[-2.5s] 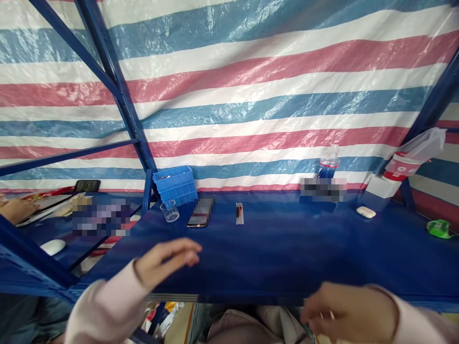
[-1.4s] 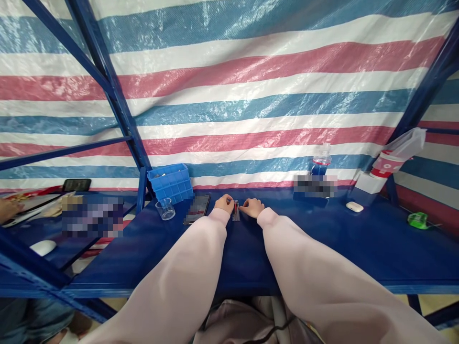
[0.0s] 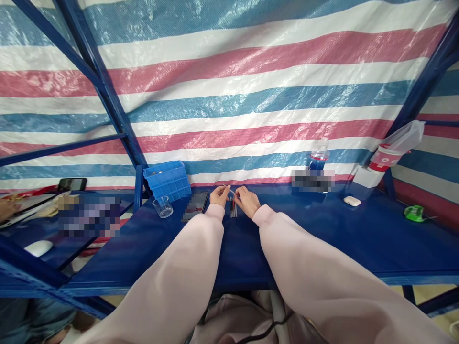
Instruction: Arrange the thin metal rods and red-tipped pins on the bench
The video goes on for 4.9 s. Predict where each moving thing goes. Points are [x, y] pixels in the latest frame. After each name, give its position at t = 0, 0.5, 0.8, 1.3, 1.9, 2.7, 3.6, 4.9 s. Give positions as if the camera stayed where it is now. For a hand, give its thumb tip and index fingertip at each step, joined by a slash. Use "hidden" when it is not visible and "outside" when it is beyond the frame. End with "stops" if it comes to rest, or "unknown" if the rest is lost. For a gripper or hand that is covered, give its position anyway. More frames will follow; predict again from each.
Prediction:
thin blue-grey rod: [234, 193] [232, 189] [236, 191] [237, 192] [237, 193] [236, 194] [232, 192] [228, 204]
left hand: [230, 186]/[229, 189] [211, 148]/[210, 152] [185, 97]/[183, 102] [222, 209]/[217, 210] [207, 203]/[206, 200] [209, 200]/[206, 198] [235, 199]/[236, 197] [228, 206]/[225, 198]

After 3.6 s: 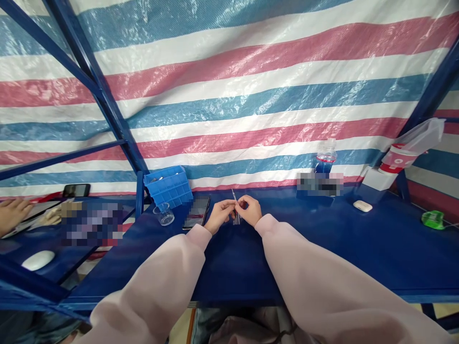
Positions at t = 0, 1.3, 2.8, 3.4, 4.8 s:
thin blue-grey rod: [235, 198] [231, 210] hidden hidden hidden
left hand: [237, 206]/[239, 204] [231, 212]/[227, 204] [232, 211]/[231, 209] [227, 198]/[227, 202] [207, 210]/[206, 201]
right hand: [237, 204]/[239, 207] [240, 209]/[241, 209] [245, 210]/[245, 209] [237, 209]/[237, 210] [239, 207]/[240, 209]

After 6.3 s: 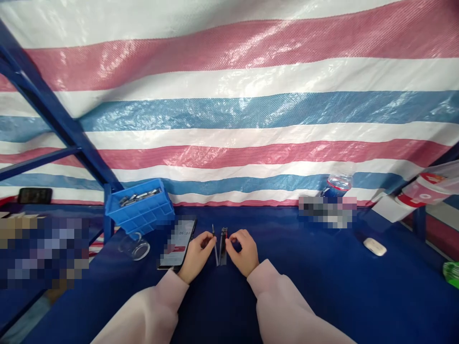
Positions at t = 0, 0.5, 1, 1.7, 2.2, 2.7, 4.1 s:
thin blue-grey rod: [215, 245] [212, 253] [216, 253] stops
left hand: [216, 237]/[214, 245] [217, 242]/[214, 250] stops
right hand: [230, 240]/[231, 244] [232, 240]/[233, 243] [228, 244]/[230, 246] [227, 244]/[228, 246] [228, 244]/[229, 244] [229, 244]/[231, 245] [236, 248]/[235, 246]

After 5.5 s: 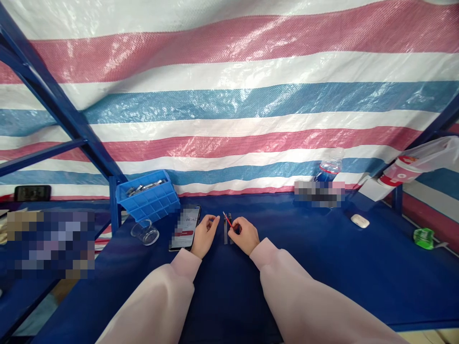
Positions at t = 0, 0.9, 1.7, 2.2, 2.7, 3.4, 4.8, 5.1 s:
thin red pin: [229, 222] [224, 227] [225, 224] [225, 224] [226, 222] [227, 222] [226, 223] [219, 225]
left hand: [220, 218]/[218, 221] [219, 218]/[218, 219] [208, 215]/[207, 217] [203, 219]/[200, 219] [200, 221]/[198, 221] [204, 232]/[202, 228] [227, 226]/[228, 228] [221, 221]/[220, 227]

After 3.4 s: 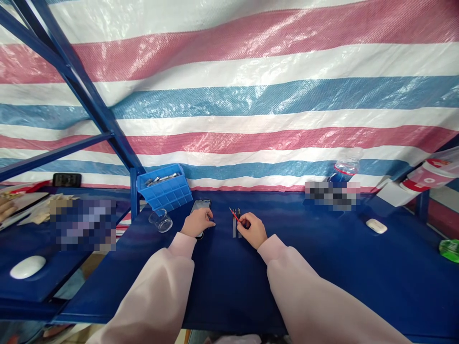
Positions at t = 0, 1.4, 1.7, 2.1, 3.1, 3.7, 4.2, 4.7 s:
thin red pin: [236, 216] [235, 217] [228, 218] [228, 221] [233, 223] stops
thin black rod: hidden hidden [239, 220] [239, 220] [240, 221] [247, 215] [249, 215] [240, 214]
left hand: [214, 224]/[212, 220] [236, 220]/[237, 221] [231, 214]/[230, 220] [229, 217]/[227, 222] [232, 223]/[229, 223] [232, 222]/[229, 222] [232, 222]/[229, 222] [227, 212]/[227, 218]
right hand: [240, 224]/[240, 224] [238, 224]/[238, 226] [240, 220]/[241, 224] [244, 218]/[243, 220] [240, 222]/[242, 222] [251, 218]/[252, 219] [251, 218]/[251, 222] [243, 219]/[243, 222]

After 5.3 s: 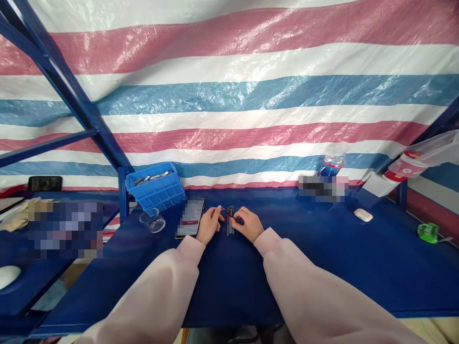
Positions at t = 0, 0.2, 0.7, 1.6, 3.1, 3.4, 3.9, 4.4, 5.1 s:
thin blue-grey rod: hidden hidden hidden hidden hidden hidden [237, 215] [234, 212] [225, 213]
thin black rod: [229, 214] [228, 215] [229, 213] [234, 209] [225, 226] stops
left hand: [221, 207]/[222, 212] [222, 206]/[222, 212] [204, 197]/[205, 200] [201, 227]/[201, 223] [227, 224]/[228, 226] [225, 225]/[227, 223] [227, 224]/[228, 222] [228, 221]/[228, 219] [210, 203]/[210, 209]
right hand: [233, 218]/[235, 222] [233, 219]/[235, 223] [234, 217]/[235, 221] [237, 212]/[239, 216] [234, 217]/[238, 218] [233, 219]/[238, 220] [240, 218]/[242, 215] [238, 216]/[238, 217] [231, 220]/[232, 221]

